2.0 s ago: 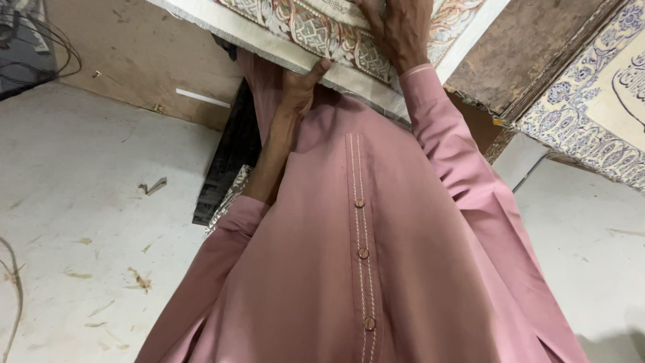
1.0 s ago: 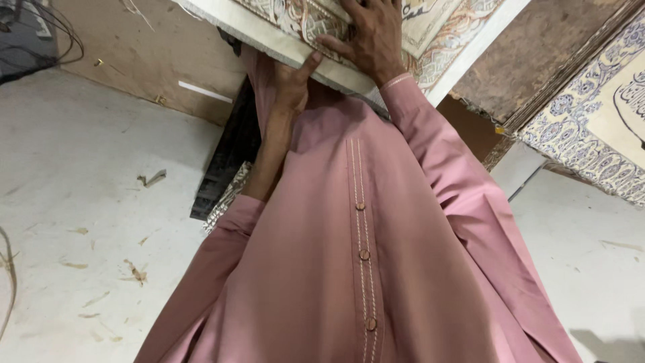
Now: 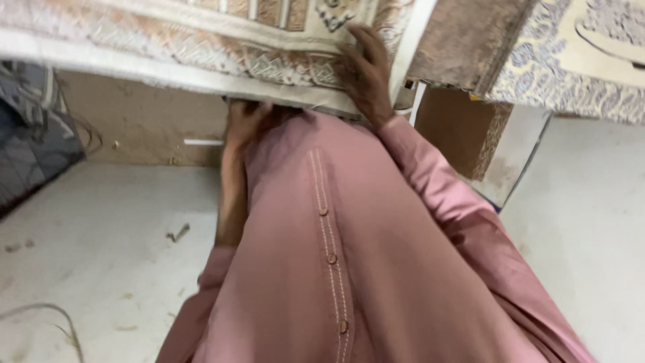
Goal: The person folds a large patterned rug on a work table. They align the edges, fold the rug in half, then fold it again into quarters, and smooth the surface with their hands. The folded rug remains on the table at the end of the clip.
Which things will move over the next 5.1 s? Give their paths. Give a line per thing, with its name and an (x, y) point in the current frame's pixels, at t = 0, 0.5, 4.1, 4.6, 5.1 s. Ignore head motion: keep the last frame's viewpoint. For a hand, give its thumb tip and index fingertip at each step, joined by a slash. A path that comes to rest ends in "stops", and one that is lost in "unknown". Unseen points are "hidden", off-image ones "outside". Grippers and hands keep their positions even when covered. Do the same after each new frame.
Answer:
cream and gold patterned calligraphy rug: (222, 35) outside outside outside outside
left hand: (274, 99)/(267, 86) (250, 15)/(247, 6) unknown
right hand: (333, 62)/(338, 38) (405, 40)/(416, 50) outside outside outside

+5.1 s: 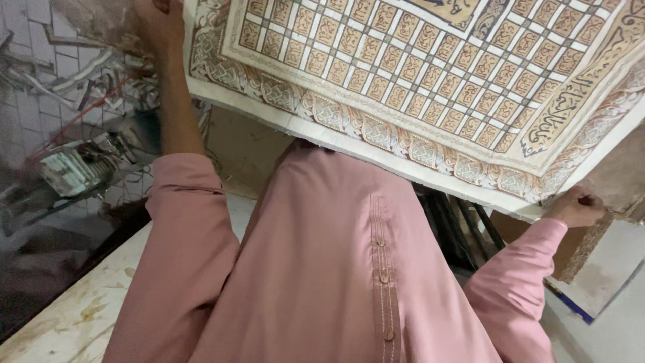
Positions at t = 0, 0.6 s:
cream and gold patterned calligraphy rug: (413, 66) (403, 33)
right hand: (592, 183)/(601, 189) (569, 175)/(575, 182)

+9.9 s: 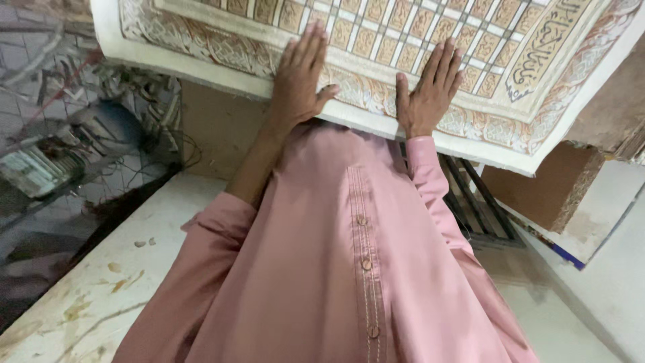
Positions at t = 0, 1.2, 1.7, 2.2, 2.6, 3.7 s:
left hand: (336, 83)/(314, 31) (302, 40)/(282, 7) unknown
right hand: (401, 73)/(445, 46) (430, 86)/(476, 62) (440, 104)/(485, 82) (435, 116)/(479, 95) (428, 110)/(471, 89) (417, 103)/(462, 81)

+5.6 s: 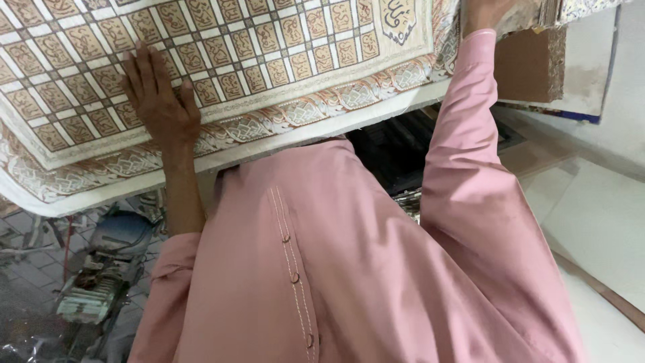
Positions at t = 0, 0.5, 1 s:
left hand: (184, 78)/(153, 48) (178, 84)/(146, 56) (174, 90)/(140, 61)

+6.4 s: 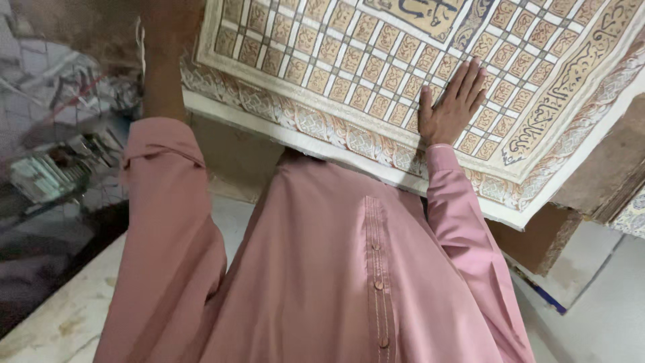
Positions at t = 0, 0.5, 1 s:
right hand: (425, 86)/(466, 62) (352, 48)/(382, 13) (541, 95)/(582, 100)

